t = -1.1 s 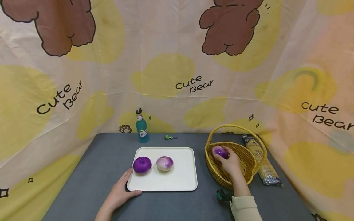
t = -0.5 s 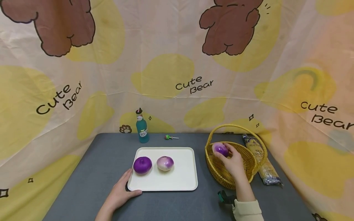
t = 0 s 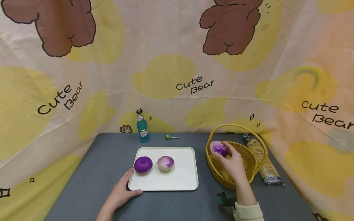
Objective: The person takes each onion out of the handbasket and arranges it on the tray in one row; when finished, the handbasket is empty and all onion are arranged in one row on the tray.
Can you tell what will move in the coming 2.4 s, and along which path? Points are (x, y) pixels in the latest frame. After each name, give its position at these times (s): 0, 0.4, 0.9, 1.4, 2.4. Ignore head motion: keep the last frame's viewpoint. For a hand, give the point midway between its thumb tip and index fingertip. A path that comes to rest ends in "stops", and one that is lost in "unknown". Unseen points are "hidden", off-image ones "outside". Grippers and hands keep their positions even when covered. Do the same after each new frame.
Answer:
purple and white onion: (218, 149) (210, 149) (201, 151) (193, 154) (186, 162)
right hand: (217, 147) (209, 148) (199, 150) (190, 154) (182, 160)

